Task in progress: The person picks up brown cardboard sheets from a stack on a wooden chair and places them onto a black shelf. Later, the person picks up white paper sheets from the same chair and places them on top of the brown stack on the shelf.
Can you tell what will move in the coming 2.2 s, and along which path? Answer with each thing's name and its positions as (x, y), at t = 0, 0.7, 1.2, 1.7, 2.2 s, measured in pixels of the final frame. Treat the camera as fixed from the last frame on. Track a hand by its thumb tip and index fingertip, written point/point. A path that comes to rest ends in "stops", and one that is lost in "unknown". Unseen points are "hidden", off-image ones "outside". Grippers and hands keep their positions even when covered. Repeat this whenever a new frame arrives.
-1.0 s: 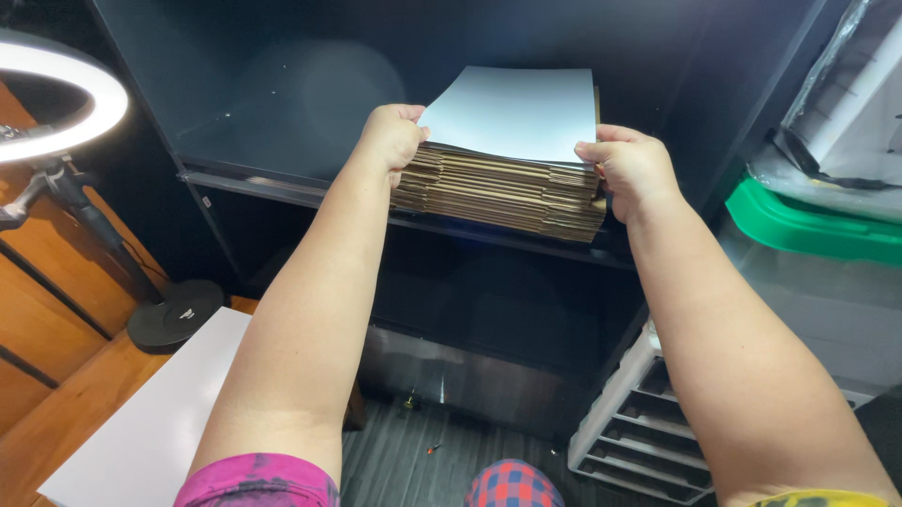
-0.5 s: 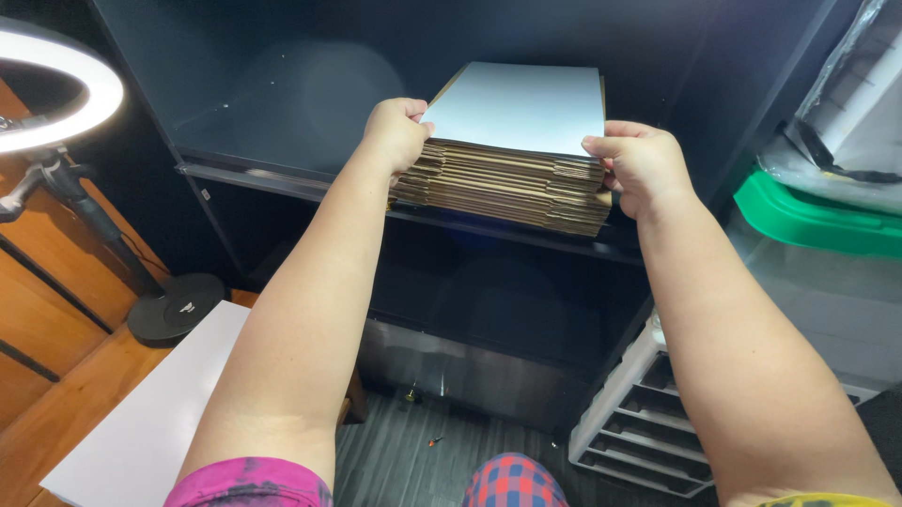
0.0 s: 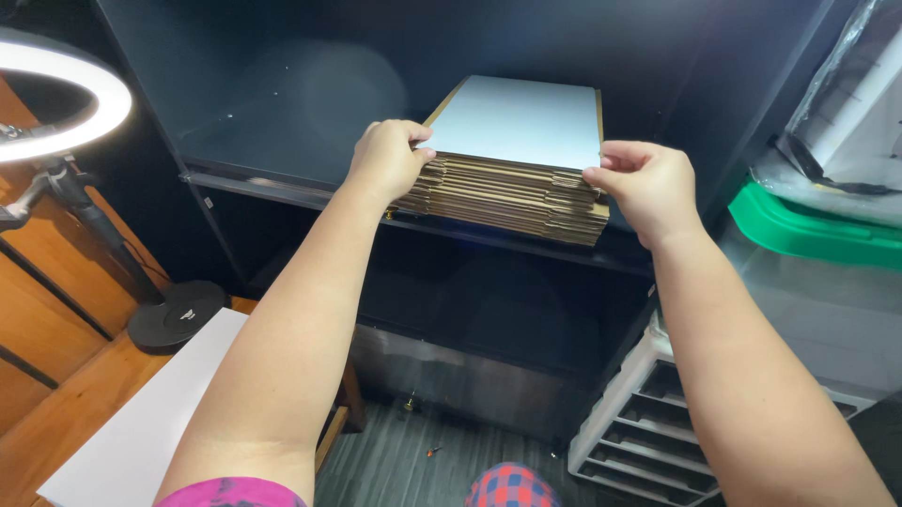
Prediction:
left hand: (427, 153)/(426, 134) (422, 149)/(426, 136) (418, 150)/(423, 138) (387, 222)/(387, 208) (222, 460)/(208, 445)
right hand: (584, 175)/(607, 149) (597, 173)/(593, 158) (593, 173)/(590, 161) (540, 217)/(542, 209) (373, 351)/(366, 347)

